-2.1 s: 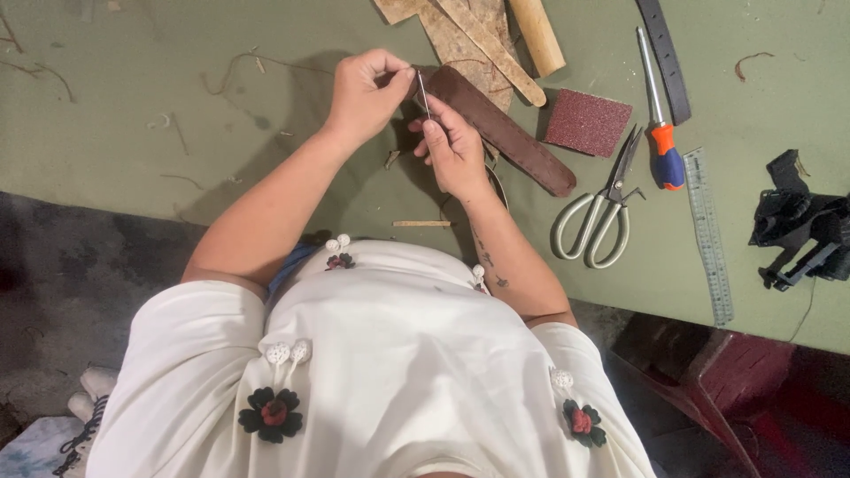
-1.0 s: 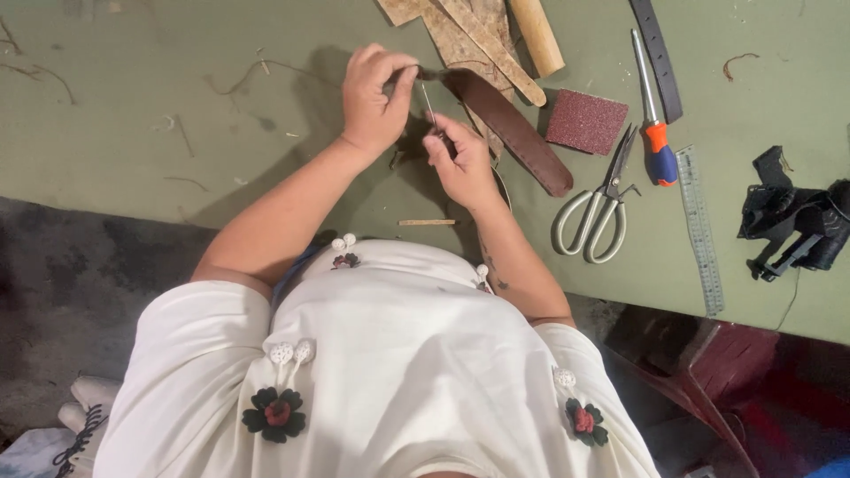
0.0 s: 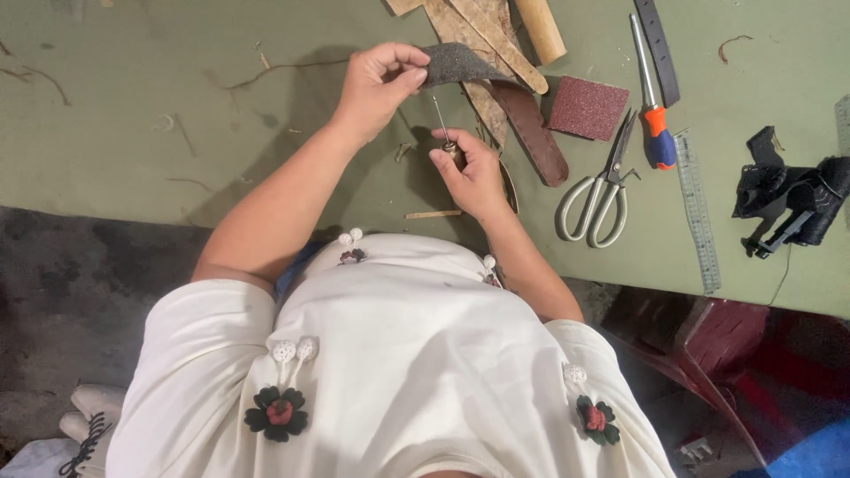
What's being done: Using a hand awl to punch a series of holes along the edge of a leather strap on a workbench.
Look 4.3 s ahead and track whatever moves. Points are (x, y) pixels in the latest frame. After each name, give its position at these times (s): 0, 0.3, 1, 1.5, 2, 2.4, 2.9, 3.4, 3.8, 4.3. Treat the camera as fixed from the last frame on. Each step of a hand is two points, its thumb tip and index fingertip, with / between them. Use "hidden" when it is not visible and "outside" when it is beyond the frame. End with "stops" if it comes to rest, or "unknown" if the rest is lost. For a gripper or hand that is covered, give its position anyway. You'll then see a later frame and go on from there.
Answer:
wooden-handled awl: (449, 145) (457, 144) (466, 151) (452, 150) (461, 147) (477, 133) (470, 145) stops
brown leather strap: (494, 80) (500, 78) (502, 84) (495, 79) (491, 80) (502, 89) (495, 94) (494, 97) (495, 102) (498, 105)
long brown thread: (292, 65) (294, 67) (316, 73) (304, 72) (306, 72) (329, 91) (311, 93) (313, 91) (313, 92) (318, 97)
left hand: (423, 73)/(427, 63) (427, 90)/(448, 76) (433, 88)/(434, 93) (424, 89)/(435, 81) (420, 78)/(423, 78) (445, 86)/(451, 81) (443, 75)/(444, 72) (440, 77)/(449, 76) (439, 77)/(445, 85) (448, 84)/(454, 89)
right hand: (437, 150)/(436, 134) (444, 144)/(442, 126) (456, 163)/(459, 132) (444, 166)/(448, 132) (455, 161)/(454, 129) (473, 148)/(475, 107) (468, 157)/(464, 124) stops

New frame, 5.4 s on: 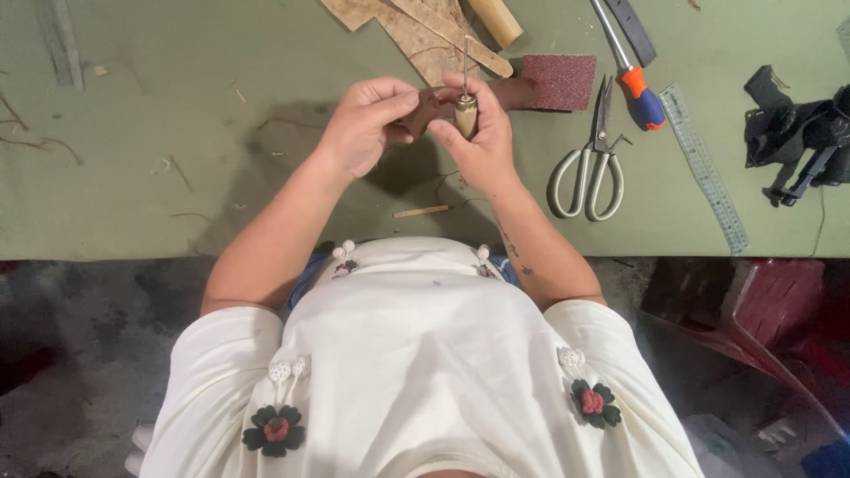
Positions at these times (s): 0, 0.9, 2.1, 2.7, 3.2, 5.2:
wooden-handled awl: (466, 105) (467, 124) (460, 153) (444, 132) (425, 127) (439, 99)
brown leather strap: (494, 94) (490, 99) (478, 70) (461, 54) (457, 68) (489, 80)
long brown thread: (292, 123) (391, 86) (298, 124) (300, 121) (304, 119) hidden
left hand: (417, 96)/(418, 109) (383, 72)/(387, 82) (394, 121)/(391, 124) (414, 107)/(420, 101) (381, 86)/(384, 96) unknown
right hand: (433, 122)/(448, 80) (439, 140)/(441, 124) (443, 111)/(446, 111) (424, 110)/(425, 107) (413, 136)/(422, 126) (411, 110)/(409, 100)

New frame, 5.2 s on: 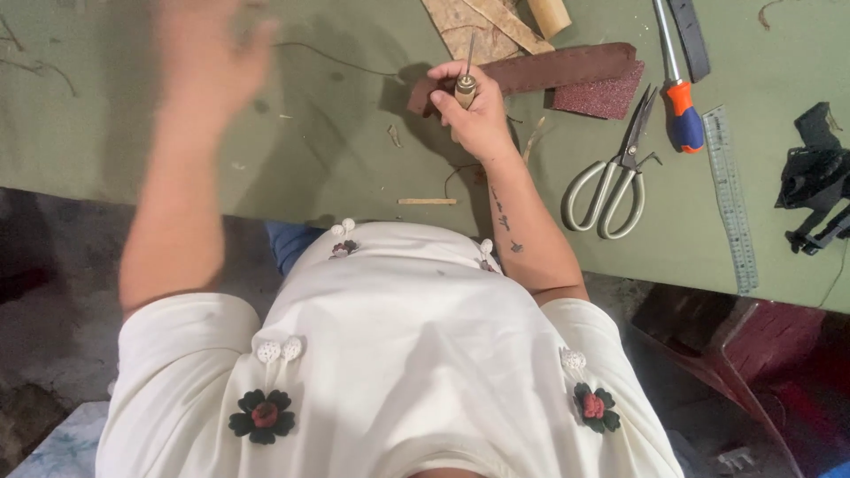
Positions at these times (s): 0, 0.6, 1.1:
wooden-handled awl: (466, 85) (464, 72) (417, 109)
brown leather strap: (525, 73) (516, 74) (502, 70)
right hand: (435, 92)/(434, 81) (442, 79)/(455, 48) (416, 120)/(416, 85)

